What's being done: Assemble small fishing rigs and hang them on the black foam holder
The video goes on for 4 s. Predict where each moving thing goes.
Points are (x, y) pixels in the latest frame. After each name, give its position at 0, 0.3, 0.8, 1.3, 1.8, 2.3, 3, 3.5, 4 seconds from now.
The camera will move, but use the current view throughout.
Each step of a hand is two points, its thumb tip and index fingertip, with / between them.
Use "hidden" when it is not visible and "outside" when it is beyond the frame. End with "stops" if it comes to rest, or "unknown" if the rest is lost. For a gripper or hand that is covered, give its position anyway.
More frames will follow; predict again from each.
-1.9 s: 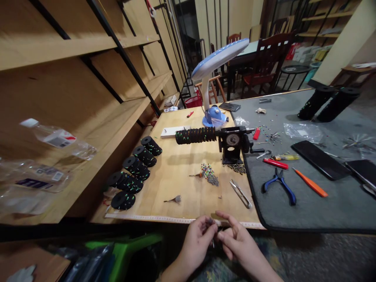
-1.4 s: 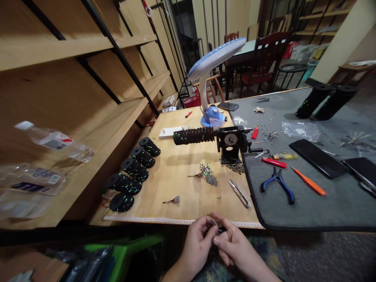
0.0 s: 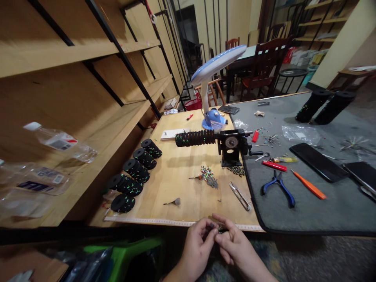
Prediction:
small bundle of wire-threaded rig components: (216, 230) (214, 228) (215, 227) (218, 228) (218, 227) (213, 226) (195, 209) (208, 228) (212, 227)
left hand: (217, 228)/(218, 230) (217, 229)/(217, 233) (217, 229)/(218, 234) (218, 231)/(219, 236) (219, 231)/(218, 235) (213, 226)/(215, 223) (202, 208)/(198, 211) (213, 227)/(208, 231) (214, 227)/(210, 230)
right hand: (215, 231)/(211, 218) (219, 225)/(217, 228) (221, 222)/(220, 228) (223, 219)/(222, 227) (224, 220)/(223, 229) (216, 230)/(219, 236) (219, 231)/(224, 241) (222, 225)/(224, 233) (228, 220)/(231, 225)

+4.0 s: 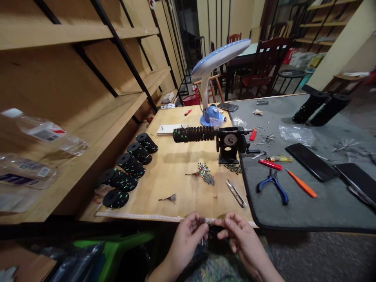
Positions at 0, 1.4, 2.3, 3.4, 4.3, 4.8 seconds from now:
right hand: (224, 216)/(226, 221) (222, 219)/(221, 227) (216, 221)/(214, 228) (213, 233)/(209, 235) (214, 228)/(211, 228) (212, 225)/(210, 223)

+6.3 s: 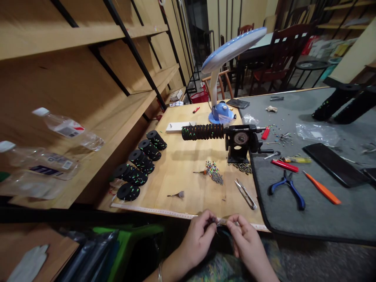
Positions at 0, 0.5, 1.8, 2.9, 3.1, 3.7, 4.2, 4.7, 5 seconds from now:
left hand: (215, 225)/(217, 228) (217, 224)/(217, 224) (222, 217)/(217, 223) (222, 223)/(220, 228) (219, 219)/(219, 223) (219, 227)/(218, 227) (220, 221)/(221, 223) (215, 220)/(218, 216) (218, 218)/(219, 217)
right hand: (227, 218)/(227, 226) (225, 223)/(226, 231) (225, 223)/(224, 231) (225, 222)/(226, 232) (227, 222)/(228, 233) (228, 223)/(228, 234) (225, 221)/(223, 227) (222, 224)/(218, 229) (224, 227)/(224, 233)

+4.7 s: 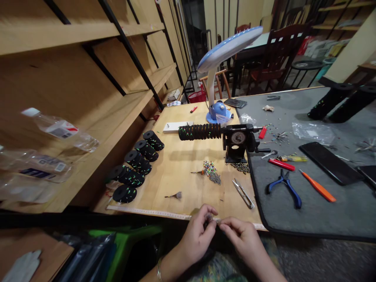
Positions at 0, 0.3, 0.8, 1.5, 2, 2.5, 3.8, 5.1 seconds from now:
small bundle of wire-threaded rig components: (214, 219) (215, 219) (199, 204) (219, 221) (212, 213) (220, 215) hidden (212, 217)
left hand: (213, 220)/(216, 216) (216, 218)/(217, 217) (202, 204)/(204, 204) (221, 219)/(222, 221) (220, 210)/(216, 217) (225, 212)/(223, 219) (241, 176)/(248, 177) (219, 201)/(218, 198)
right hand: (220, 224)/(216, 229) (222, 227)/(222, 233) (227, 226)/(232, 233) (227, 223)/(226, 229) (244, 213)/(239, 206) (224, 217)/(225, 223) (253, 213)/(246, 216) (221, 213)/(220, 221)

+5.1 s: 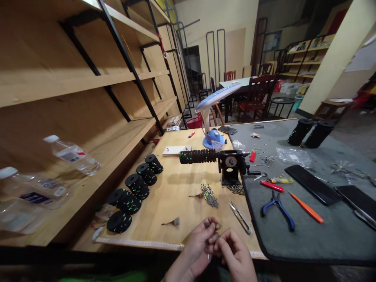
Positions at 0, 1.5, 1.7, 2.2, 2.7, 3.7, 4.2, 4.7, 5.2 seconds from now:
small bundle of wire-threaded rig components: (210, 243) (210, 243) (210, 243) (210, 243) (210, 243) (210, 243) (211, 242) (210, 228) (203, 224)
left hand: (216, 224)/(216, 222) (217, 223)/(216, 223) (217, 223)/(216, 223) (217, 223)/(217, 223) (217, 223)/(217, 223) (217, 223)/(217, 222) (218, 223)/(217, 223) (219, 227)/(217, 228) (210, 218)/(210, 226)
right hand: (219, 236)/(218, 246) (218, 234)/(218, 245) (218, 234)/(218, 245) (218, 234)/(218, 245) (218, 234)/(218, 244) (219, 234)/(219, 245) (218, 231)/(218, 242) (218, 229)/(218, 238) (211, 231)/(215, 242)

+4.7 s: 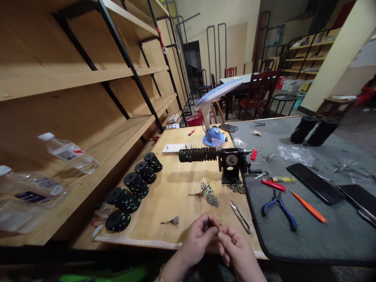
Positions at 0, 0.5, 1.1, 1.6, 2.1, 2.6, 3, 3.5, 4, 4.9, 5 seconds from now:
small bundle of wire-threaded rig components: (210, 228) (203, 225) (178, 210) (197, 222) (197, 219) (181, 226) (172, 227) (195, 225) (207, 248) (213, 248) (213, 247)
small brass fishing swivel: (219, 230) (211, 230) (212, 220) (208, 225) (206, 227) (215, 214) (218, 207) (220, 209) (223, 211) stops
left hand: (219, 227)/(218, 228) (210, 219)/(210, 226) (187, 204)/(186, 210) (207, 215)/(206, 222) (206, 212)/(204, 221) (188, 222)/(187, 229) (180, 227)/(178, 234) (208, 219)/(205, 230) (209, 240)/(209, 251) (213, 244)/(210, 254) (214, 244)/(211, 255)
right hand: (219, 230)/(218, 238) (211, 231)/(215, 242) (214, 220)/(213, 227) (210, 224)/(212, 236) (209, 228)/(210, 238) (216, 215)/(212, 217) (219, 207)/(216, 208) (228, 214)/(222, 209) (207, 250)/(205, 250) (216, 241)/(215, 252) (215, 242)/(214, 251)

